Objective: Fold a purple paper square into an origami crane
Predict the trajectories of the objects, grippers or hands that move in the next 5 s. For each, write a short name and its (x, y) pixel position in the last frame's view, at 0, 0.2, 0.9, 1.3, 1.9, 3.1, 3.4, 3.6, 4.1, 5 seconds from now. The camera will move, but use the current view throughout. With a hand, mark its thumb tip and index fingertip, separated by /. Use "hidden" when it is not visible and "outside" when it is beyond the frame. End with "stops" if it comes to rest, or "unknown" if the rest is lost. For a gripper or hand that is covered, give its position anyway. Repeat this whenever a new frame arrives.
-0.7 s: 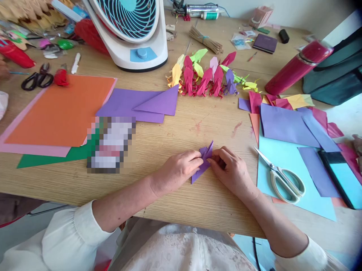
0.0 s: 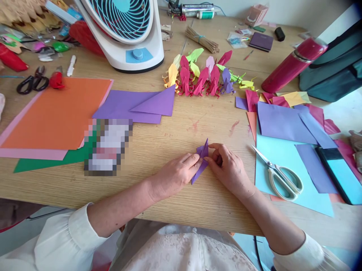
left hand: (195, 169)/(204, 161) (194, 169)/(204, 161) (195, 170)/(204, 161) (194, 170)/(204, 161) (198, 171)/(206, 159) (209, 179)/(207, 150) (209, 177)/(207, 151) (207, 177)/(206, 150) (204, 169)/(202, 149) (193, 168)/(199, 149)
right hand: (208, 158)/(208, 150) (207, 158)/(208, 149) (208, 157)/(202, 150) (220, 160)/(209, 152) (214, 175)/(204, 165) (216, 174)/(209, 166) (216, 175)/(209, 168) (216, 175)/(209, 167) (216, 172)/(209, 162) (208, 179)/(197, 164)

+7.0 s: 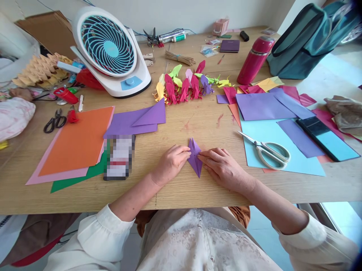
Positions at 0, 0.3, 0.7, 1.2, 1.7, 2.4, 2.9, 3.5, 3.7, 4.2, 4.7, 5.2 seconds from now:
folded purple origami paper: (195, 157) (195, 158) (196, 158) (196, 158) (195, 156) (195, 157) (194, 157) (194, 159) (197, 159) (192, 161) (186, 156) (185, 155)
left hand: (189, 156)/(194, 155) (184, 162)/(196, 156) (183, 167)/(194, 156) (185, 171)/(195, 155) (188, 176)/(195, 154) (191, 176)/(202, 151) (197, 156)/(200, 138) (196, 141)/(192, 134) (196, 142)/(193, 139) (194, 139)/(196, 133) (185, 133)/(184, 124) (184, 132)/(180, 123)
right hand: (206, 166)/(196, 159) (206, 165)/(196, 159) (206, 165)/(196, 159) (206, 165)/(196, 158) (195, 176)/(194, 158) (195, 178)/(194, 159) (195, 177)/(194, 160) (201, 172)/(196, 160) (207, 156)/(202, 150) (200, 153)/(198, 151) (187, 145)/(188, 143) (186, 146)/(184, 140)

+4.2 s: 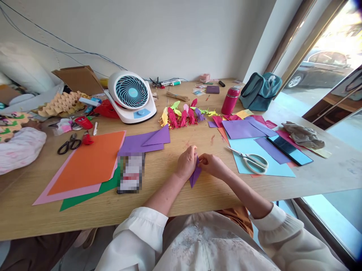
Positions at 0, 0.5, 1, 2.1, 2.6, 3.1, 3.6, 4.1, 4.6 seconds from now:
folded purple origami paper: (195, 172) (190, 167) (191, 164) (194, 151) (196, 155) (197, 157) (198, 158) (199, 152) (199, 151)
left hand: (195, 154)/(197, 149) (189, 148)/(188, 141) (189, 146)/(186, 140) (195, 148)/(193, 154) (199, 155)/(194, 160) (201, 158)/(195, 163) (202, 158)/(197, 163) (197, 152)/(194, 158) (195, 151)/(193, 158)
right hand: (201, 165)/(199, 164) (191, 158)/(191, 157) (191, 157)/(188, 154) (195, 149)/(195, 147) (196, 150)/(196, 154) (195, 150)/(194, 155) (202, 139)/(198, 142) (198, 146)/(197, 151) (197, 147)/(198, 151)

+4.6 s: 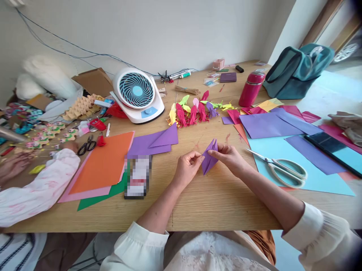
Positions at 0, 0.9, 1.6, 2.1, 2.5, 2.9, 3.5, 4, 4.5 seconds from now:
folded purple origami paper: (210, 157) (210, 159) (207, 163) (210, 168) (213, 176) (205, 163) (202, 160) (199, 166) (199, 170)
left hand: (205, 156)/(202, 163) (206, 158)/(202, 162) (210, 164)/(201, 169) (213, 169)/(202, 172) (216, 176)/(203, 177) (209, 163)/(207, 163) (206, 156)/(203, 156) (202, 153)/(197, 159) (201, 153)/(195, 159)
right hand: (207, 153)/(208, 156) (206, 155)/(208, 159) (203, 160)/(205, 162) (204, 158)/(209, 163) (212, 147)/(216, 154) (208, 152)/(209, 159) (204, 159)/(210, 164) (202, 164)/(209, 168) (200, 168)/(211, 170)

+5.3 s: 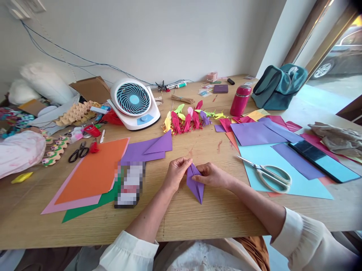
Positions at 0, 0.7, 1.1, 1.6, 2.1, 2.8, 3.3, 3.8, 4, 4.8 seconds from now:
folded purple origami paper: (196, 182) (198, 166) (199, 165) (198, 167) (196, 171) (206, 191) (205, 190) (205, 189) stops
left hand: (193, 159)/(190, 170) (196, 161)/(192, 169) (196, 161)/(191, 169) (198, 163)/(193, 168) (197, 168)/(195, 167) (205, 187)/(205, 185) (204, 202)/(208, 196) (204, 203)/(206, 200) stops
right hand: (192, 179)/(199, 182) (196, 163)/(198, 167) (196, 161)/(199, 167) (197, 160)/(195, 164) (207, 173)/(208, 161) (215, 200)/(210, 198) (215, 200)/(211, 200) (214, 199)/(212, 201) (212, 198)/(211, 201) (216, 200)/(208, 195)

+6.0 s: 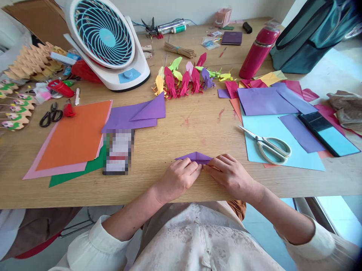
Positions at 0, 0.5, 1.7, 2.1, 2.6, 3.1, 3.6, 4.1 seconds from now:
left hand: (198, 171)/(201, 167) (196, 171)/(198, 169) (198, 170)/(199, 170) (196, 166)/(197, 169) (194, 164)/(195, 168) (197, 164)/(196, 168) (195, 164)/(195, 167) (194, 164)/(194, 165)
right hand: (212, 172)/(207, 173) (214, 167)/(211, 171) (209, 168)/(207, 171) (209, 165)/(208, 168) (210, 162)/(212, 166) (215, 162)/(214, 166) (213, 162)/(213, 166) (212, 161)/(213, 166)

